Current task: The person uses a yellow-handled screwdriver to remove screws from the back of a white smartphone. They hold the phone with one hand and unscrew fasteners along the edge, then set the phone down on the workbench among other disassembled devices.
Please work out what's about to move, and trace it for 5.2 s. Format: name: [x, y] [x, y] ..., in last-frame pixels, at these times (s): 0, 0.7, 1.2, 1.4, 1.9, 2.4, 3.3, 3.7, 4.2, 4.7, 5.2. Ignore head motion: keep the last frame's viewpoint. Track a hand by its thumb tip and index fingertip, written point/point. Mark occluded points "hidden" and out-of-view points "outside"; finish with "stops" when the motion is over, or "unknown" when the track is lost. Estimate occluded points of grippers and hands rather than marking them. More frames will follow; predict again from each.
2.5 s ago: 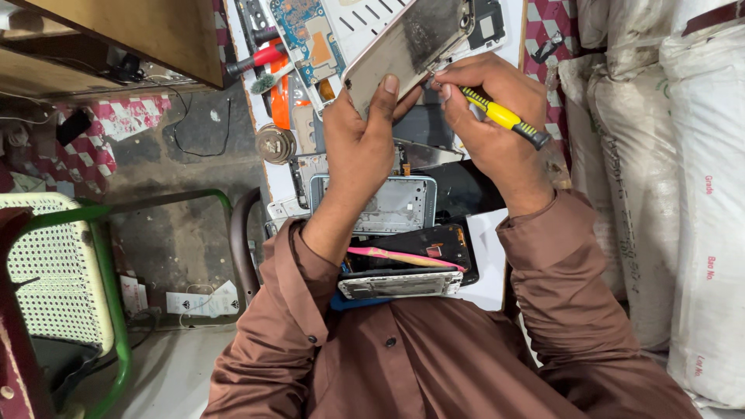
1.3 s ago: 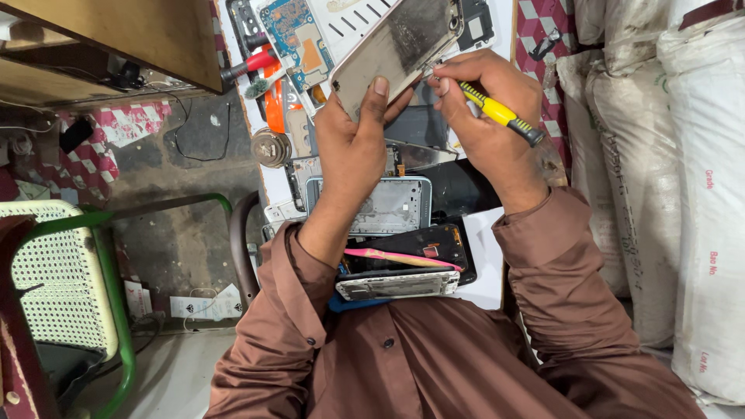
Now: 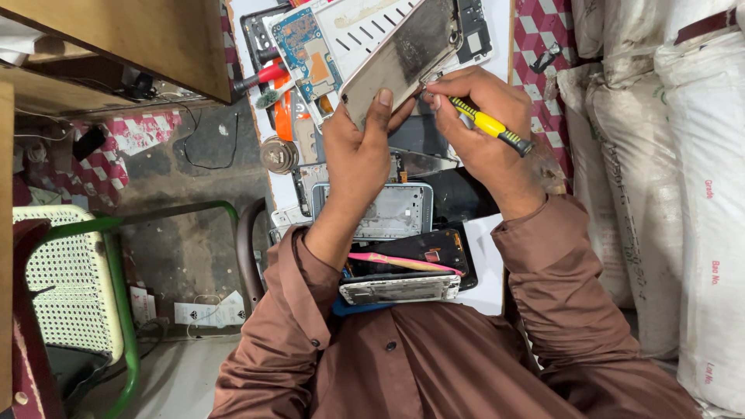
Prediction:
yellow and black screwdriver: [485, 122] [506, 105] [610, 76] [646, 59] [663, 60] [658, 59] [658, 69] stops
left hand: [383, 92]/[390, 78] [382, 89]/[384, 72] [380, 93]/[372, 70] stops
right hand: [437, 94]/[436, 83] [461, 78]/[454, 66] [598, 41]/[560, 22] [658, 33]/[611, 22] [679, 29]/[646, 31] [672, 29]/[638, 22] [688, 24]/outside [684, 22]/outside [702, 33]/[614, 16] [671, 21]/[618, 39] [663, 21]/[619, 49]

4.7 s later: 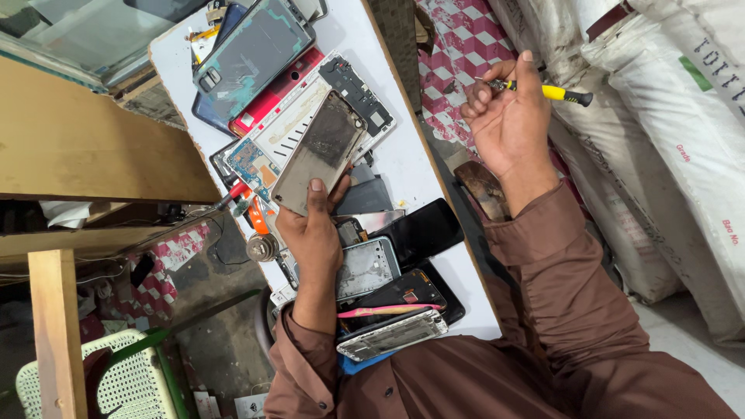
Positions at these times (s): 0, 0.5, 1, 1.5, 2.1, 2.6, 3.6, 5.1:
smartphone with beige back: [319, 154] [317, 153] [318, 154] [318, 153] [323, 156] [325, 160] [374, 120] [343, 164]
yellow and black screwdriver: [544, 91] [542, 90] [526, 89] [505, 101] [473, 142] [430, 159] [472, 133] [447, 170]
left hand: [313, 180]/[311, 159] [311, 180]/[310, 161] [312, 180]/[315, 162] [311, 181]/[312, 164] [314, 182]/[313, 165] [315, 181]/[308, 163] [330, 187]/[297, 183] [299, 185]/[310, 161]
right hand: [530, 51]/[496, 77] [524, 53]/[500, 84] [515, 56]/[464, 77] [462, 83]/[456, 78] [465, 105]/[399, 133] [385, 145]/[388, 122] [427, 98]/[435, 77] [395, 155]/[397, 136]

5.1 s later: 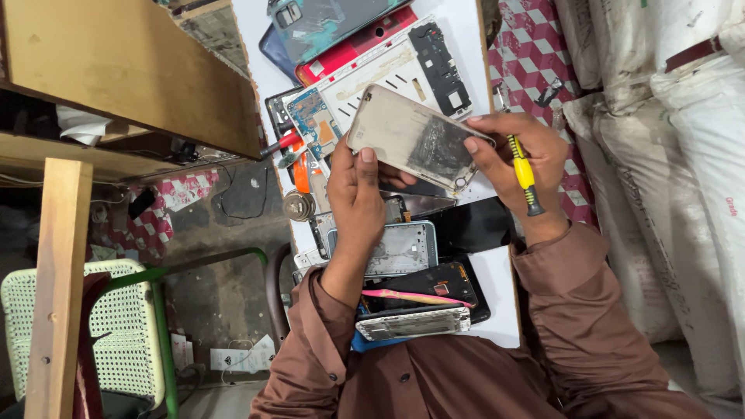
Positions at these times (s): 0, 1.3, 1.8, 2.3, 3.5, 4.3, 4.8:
smartphone with beige back: [413, 137] [391, 134] [391, 129] [398, 128] stops
yellow and black screwdriver: [521, 169] [566, 150] [483, 171] [474, 169] [478, 166] stops
left hand: [365, 149]/[377, 127] [387, 156]/[376, 136] [388, 156]/[387, 144] [395, 157]/[399, 150] stops
right hand: [470, 141]/[477, 122] [555, 111]/[504, 98] [440, 163]/[441, 149] [433, 164]/[438, 149] [437, 158]/[438, 148] [438, 151]/[440, 142] [438, 152]/[440, 143]

